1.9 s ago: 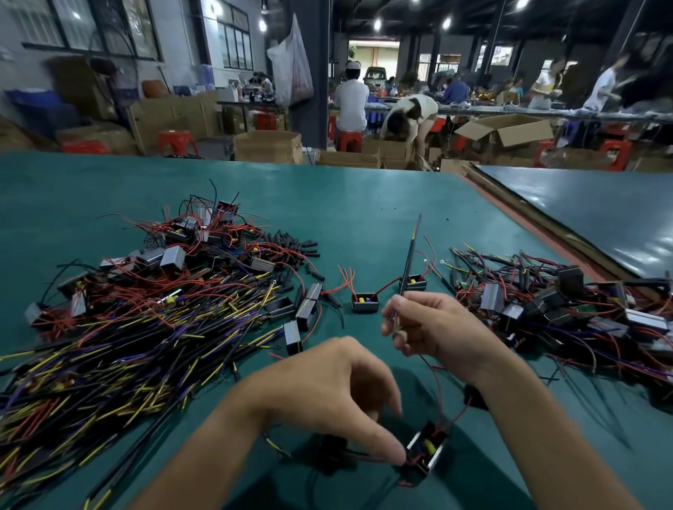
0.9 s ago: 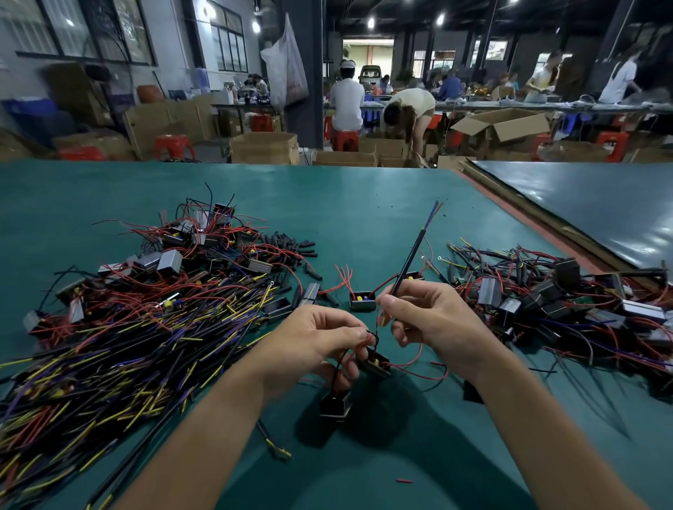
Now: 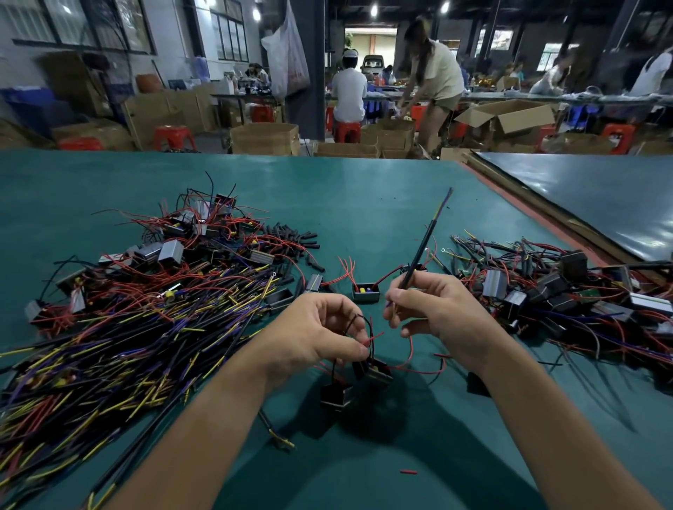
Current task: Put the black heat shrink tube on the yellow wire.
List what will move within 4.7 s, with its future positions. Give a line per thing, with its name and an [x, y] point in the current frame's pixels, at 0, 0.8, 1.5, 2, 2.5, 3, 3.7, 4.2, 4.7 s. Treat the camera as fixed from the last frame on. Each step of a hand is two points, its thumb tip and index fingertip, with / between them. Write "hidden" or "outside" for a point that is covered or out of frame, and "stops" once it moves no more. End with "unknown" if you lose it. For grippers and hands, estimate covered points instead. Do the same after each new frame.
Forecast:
black cable with yellow and purple wires: [419, 254] [373, 271] [395, 278] [401, 266] [393, 289] [385, 299] [386, 298] [381, 301] [374, 305]
small black module with red and black leads: [336, 394] [341, 395] [339, 401] [338, 394] [334, 396] [330, 397] [330, 393] [328, 385] [325, 386]
small black module with red and black leads: [373, 370] [372, 374] [373, 375] [373, 373] [372, 377] [371, 385] [381, 385] [377, 381] [375, 387]
left hand: [366, 360]/[361, 333] [372, 333]/[373, 326] [374, 332]/[369, 332] [373, 327]/[370, 329] [373, 336]/[370, 333] [376, 344]/[378, 340] [377, 333]/[377, 338] [377, 332]/[376, 338] [376, 342]/[376, 344]
right hand: [387, 294]/[388, 300] [377, 297]/[376, 312] [374, 327]/[403, 311] [393, 270]/[404, 304] [374, 324]/[379, 330] [371, 328]/[374, 332] [379, 328]/[389, 343] [380, 326]/[387, 342] [379, 336]/[386, 345]

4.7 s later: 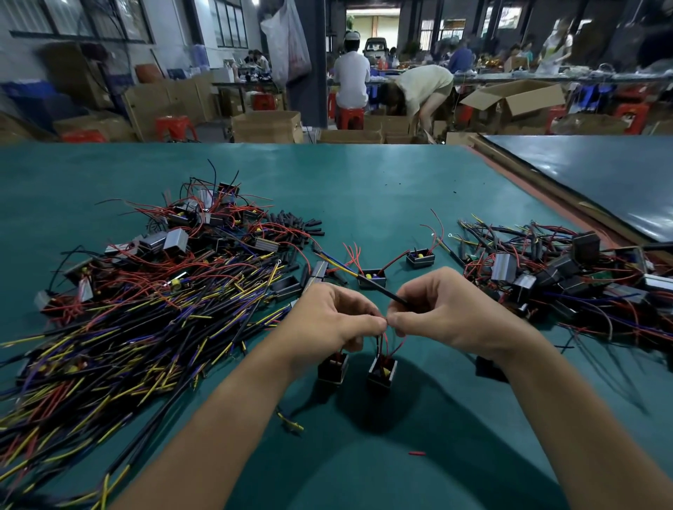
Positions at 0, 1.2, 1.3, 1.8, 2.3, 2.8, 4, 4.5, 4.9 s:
black cable with yellow and purple wires: [381, 289] [430, 257] [428, 260] [424, 256] [415, 259] [417, 256] [409, 267] stops
small black module with red and black leads: [332, 369] [331, 381] [331, 382] [332, 381] [329, 386] [335, 378] stops
small black module with red and black leads: [383, 370] [383, 377] [383, 378] [383, 378] [384, 386] [384, 368] stops
left hand: [382, 326]/[383, 327] [383, 335]/[378, 324] [384, 341]/[381, 327] [381, 355]/[373, 329] [392, 381]/[392, 362] [386, 333]/[384, 331] [383, 350]/[385, 334] [384, 337]/[384, 334] [379, 334]/[382, 334]
right hand: [385, 320]/[393, 329] [399, 271]/[402, 278] [397, 274]/[399, 282] [390, 299]/[398, 284] [389, 313]/[392, 289] [385, 307]/[389, 290] [388, 329]/[395, 306] [382, 326]/[388, 306] [390, 309]/[391, 304]

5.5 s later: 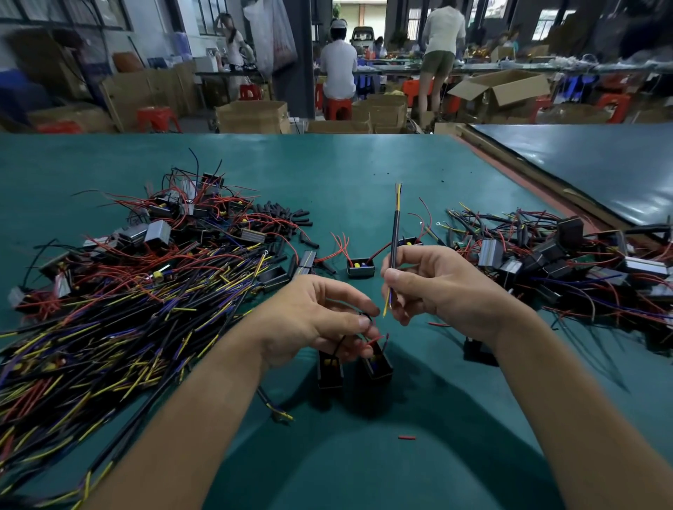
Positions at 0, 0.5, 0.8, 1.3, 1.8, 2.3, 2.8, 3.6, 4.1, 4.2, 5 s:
black cable with yellow and purple wires: [394, 244] [390, 243] [389, 240] [371, 241] [374, 240] [340, 251] [327, 256] [329, 256] [329, 256] [327, 253] [336, 255]
small black module with red and black leads: [330, 371] [347, 383] stops
left hand: [373, 330]/[377, 318] [395, 315]/[388, 310] [383, 313]/[379, 305] [376, 308]/[370, 304] [374, 314]/[376, 298] [374, 312]/[374, 309] [371, 316]/[372, 314] [381, 322]/[385, 324] [380, 314]/[381, 320] [379, 308]/[380, 316] [383, 321]/[386, 325]
right hand: [383, 274]/[383, 281] [377, 278]/[379, 281] [381, 280]/[384, 286] [393, 330]/[396, 324] [377, 309]/[386, 317] [374, 307]/[381, 317] [361, 299]/[377, 316] [385, 322]/[388, 320] [387, 321]/[390, 320] [387, 324]/[389, 321] [389, 332]/[396, 326]

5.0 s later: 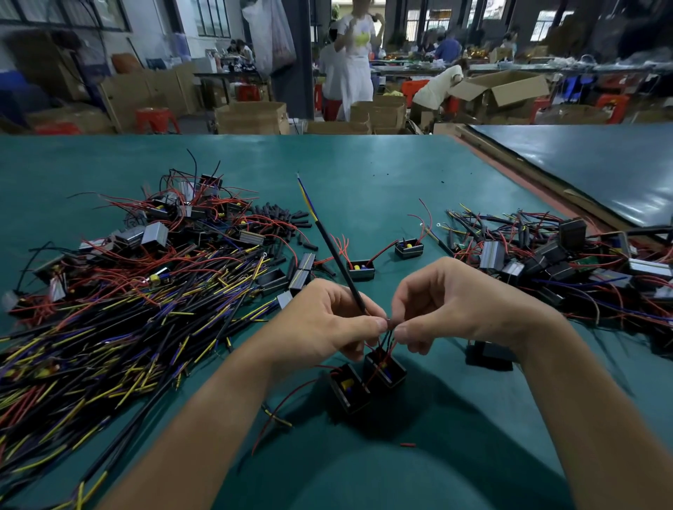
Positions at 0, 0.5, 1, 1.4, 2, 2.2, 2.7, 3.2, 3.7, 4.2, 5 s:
black cable with yellow and purple wires: [336, 258] [342, 250] [343, 250] [350, 257] [357, 255] [357, 256] [357, 259] [355, 256] [359, 265] [347, 251] [352, 241]
small black module with red and black leads: [349, 388] [355, 386] [356, 385] [357, 385] [357, 384] [358, 384] [358, 381] [358, 381] [356, 382] [361, 370] [362, 370]
small black module with red and black leads: [385, 369] [385, 365] [378, 366] [378, 362] [379, 361] [378, 359] [379, 360] [380, 359] [386, 365] [381, 347] [381, 345]
left hand: [384, 325]/[388, 329] [380, 316]/[388, 321] [385, 312]/[376, 330] [377, 322]/[375, 328] [379, 322]/[377, 328] [378, 321]/[376, 326] [377, 318]/[379, 325] [375, 316]/[376, 323] [378, 324]/[377, 331] [366, 274]/[373, 305] [367, 269]/[384, 293]
right hand: [391, 337]/[397, 330] [385, 310]/[392, 300] [377, 310]/[382, 303] [373, 306]/[378, 306] [383, 309]/[382, 304] [381, 308]/[380, 297] [379, 303]/[373, 306] [376, 308]/[384, 315] [377, 309]/[383, 311] [383, 307]/[384, 314] [393, 318]/[394, 321]

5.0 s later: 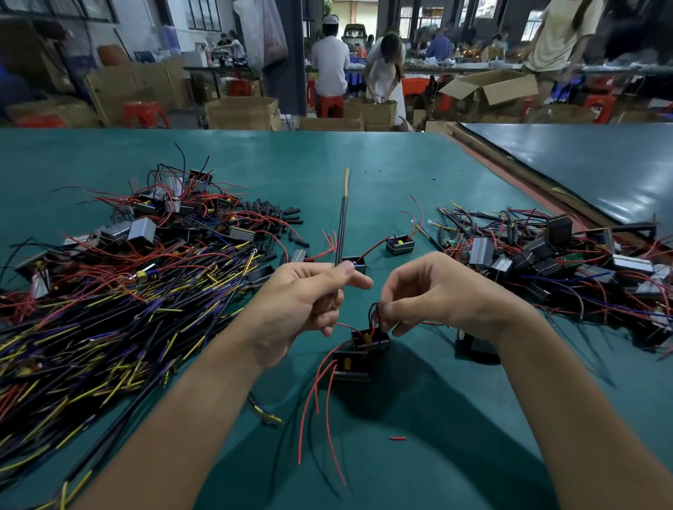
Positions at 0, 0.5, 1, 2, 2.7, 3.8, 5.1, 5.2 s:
black cable with yellow and purple wires: [341, 237] [298, 247] [299, 246] [324, 252] [316, 260] [322, 261] [300, 238] [303, 238]
small black module with red and black leads: [351, 366] [349, 367] [349, 365] [350, 367] [349, 368] [349, 373] [360, 351] [358, 349]
small black module with red and black leads: [370, 341] [348, 342] [354, 341] [356, 344] [352, 346] [352, 347] [352, 325] [349, 326]
left hand: [355, 265]/[373, 289] [345, 272]/[346, 275] [346, 272]/[347, 278] [356, 294]/[362, 301] [364, 302]/[364, 312] [375, 313]/[379, 325] [338, 280]/[341, 298] [345, 285]/[344, 304]
right hand: [382, 313]/[383, 316] [365, 320]/[370, 319] [365, 299]/[368, 301] [372, 301]/[374, 303] [371, 297]/[372, 300] [368, 309]/[379, 318] [355, 307]/[356, 308] [351, 306]/[355, 313]

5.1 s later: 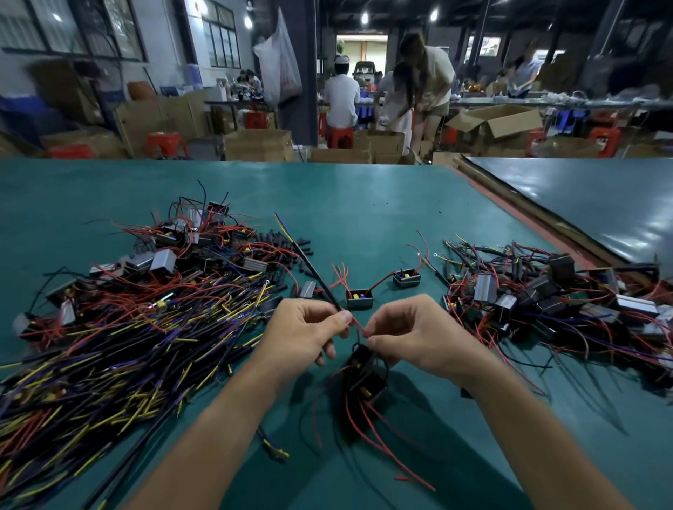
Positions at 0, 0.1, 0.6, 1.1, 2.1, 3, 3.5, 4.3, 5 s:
small black module with red and black leads: [369, 386] [367, 384] [368, 386] [372, 386] [372, 401] [365, 397] [365, 397] [361, 399] [357, 393]
small black module with red and black leads: [362, 360] [359, 360] [355, 358] [356, 366] [364, 375] [350, 377] [352, 383] [352, 376] [344, 374]
left hand: [348, 314]/[351, 332] [355, 319]/[355, 338] [352, 315]/[355, 335] [349, 314]/[354, 334] [378, 344]/[376, 341] [378, 335]/[382, 346] [375, 338]/[376, 344] [377, 324]/[371, 331] [367, 317]/[371, 331]
right hand: [365, 342]/[366, 343] [361, 341]/[365, 348] [351, 332]/[356, 343] [350, 340]/[353, 351] [366, 323]/[372, 335] [366, 331]/[361, 327] [366, 322]/[379, 333] [344, 265]/[367, 293] [311, 253]/[314, 247]

